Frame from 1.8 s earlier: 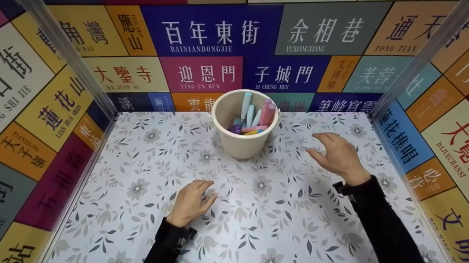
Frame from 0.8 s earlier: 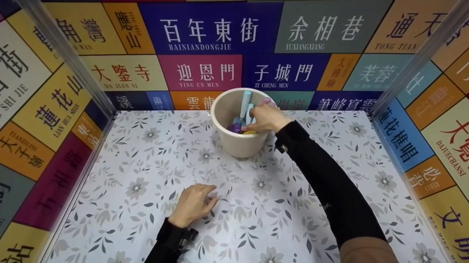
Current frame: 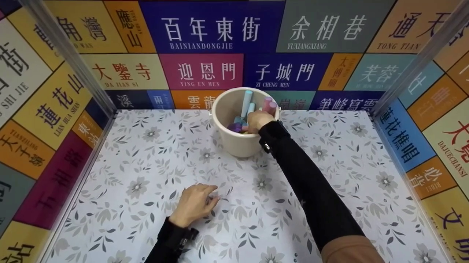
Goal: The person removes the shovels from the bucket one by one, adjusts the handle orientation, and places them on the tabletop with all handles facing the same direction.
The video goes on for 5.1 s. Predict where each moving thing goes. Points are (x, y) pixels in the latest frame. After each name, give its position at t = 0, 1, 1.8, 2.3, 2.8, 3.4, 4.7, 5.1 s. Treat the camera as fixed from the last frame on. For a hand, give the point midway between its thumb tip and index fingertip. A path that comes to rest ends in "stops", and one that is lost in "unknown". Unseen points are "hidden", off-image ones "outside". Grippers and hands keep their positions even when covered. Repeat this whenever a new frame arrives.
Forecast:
green shovel with yellow handle: hidden hidden (256, 125) (280, 109) (305, 135) (306, 162) (266, 179) (266, 180)
left hand: (223, 189) (223, 189) (223, 189) (224, 189) (224, 189) (228, 181) (248, 166) (250, 167)
right hand: (255, 127) (253, 125) (268, 117) (298, 103) (330, 139) (328, 169) (290, 183) (285, 183)

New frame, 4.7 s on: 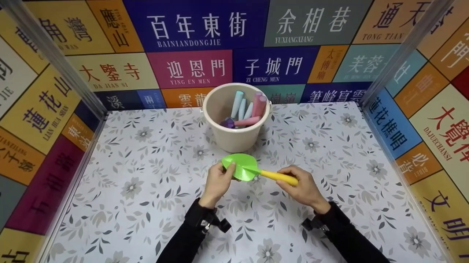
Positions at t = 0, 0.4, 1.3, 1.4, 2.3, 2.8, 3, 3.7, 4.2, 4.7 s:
green shovel with yellow handle: (259, 172) (259, 173) (262, 178) (262, 178) (283, 170) (318, 166) (333, 164) (359, 174) stops
left hand: (241, 161) (243, 161) (248, 164) (248, 164) (236, 175) (209, 181) (202, 183) (196, 186) stops
right hand: (282, 175) (278, 175) (272, 179) (272, 179) (295, 173) (326, 169) (340, 168) (364, 180) stops

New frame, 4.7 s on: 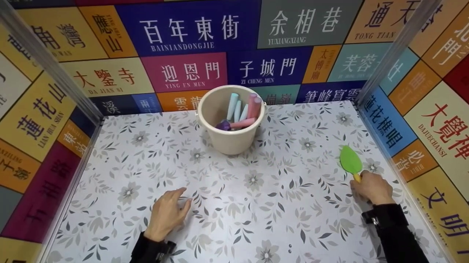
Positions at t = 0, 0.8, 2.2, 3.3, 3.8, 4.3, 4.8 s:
purple shovel with pink handle: (232, 125) (232, 125) (232, 125) (231, 125) (229, 123) (236, 117) (261, 111)
left hand: (192, 190) (207, 183) (233, 190) (240, 197) (241, 198) (235, 198) (227, 197)
right hand: (361, 179) (332, 139) (241, 120) (239, 121) (238, 115) (252, 108) (282, 108)

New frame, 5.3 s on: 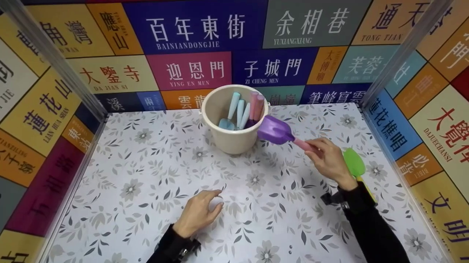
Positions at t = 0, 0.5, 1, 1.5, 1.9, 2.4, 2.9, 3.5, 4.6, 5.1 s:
purple shovel with pink handle: (292, 140) (300, 167) (285, 175) (270, 188) (266, 190) (264, 187) (262, 187) (264, 191) (266, 190) (289, 181)
left hand: (226, 194) (231, 189) (240, 176) (254, 179) (256, 184) (252, 182) (249, 181) (252, 185) (253, 182) (239, 183)
right hand: (310, 144) (315, 172) (299, 181) (285, 192) (281, 193) (288, 182) (283, 180) (271, 189) (274, 187) (296, 180)

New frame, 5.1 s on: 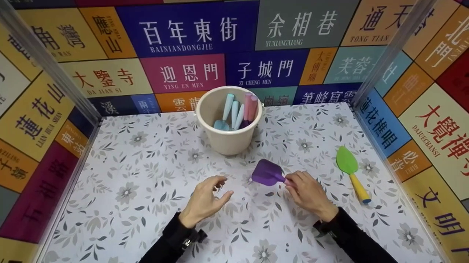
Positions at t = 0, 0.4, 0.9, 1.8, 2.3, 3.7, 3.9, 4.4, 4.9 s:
purple shovel with pink handle: (284, 180) (304, 171) (318, 164) (324, 171) (323, 172) (321, 178) stops
left hand: (234, 183) (218, 188) (206, 192) (203, 196) (201, 195) (210, 189) (216, 189) (232, 195) (241, 198)
right hand: (291, 179) (310, 170) (325, 165) (328, 176) (327, 175) (316, 150) (304, 137) (273, 107) (257, 95)

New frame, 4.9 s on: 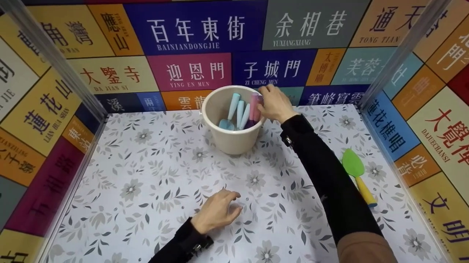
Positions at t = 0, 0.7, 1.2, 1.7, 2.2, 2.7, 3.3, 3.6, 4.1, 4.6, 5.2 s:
purple shovel with pink handle: (257, 113) (256, 115) (255, 116) (256, 115) (262, 106) (281, 112) (294, 152) (291, 162) (271, 167) (259, 175) (256, 177)
left hand: (245, 199) (251, 202) (252, 204) (246, 201) (237, 199) (222, 196) (221, 193) (223, 187) (232, 169) (241, 170) (240, 171)
right hand: (263, 95) (261, 110) (261, 111) (262, 105) (271, 95) (306, 104) (325, 151) (320, 160) (300, 166) (289, 170) (287, 174)

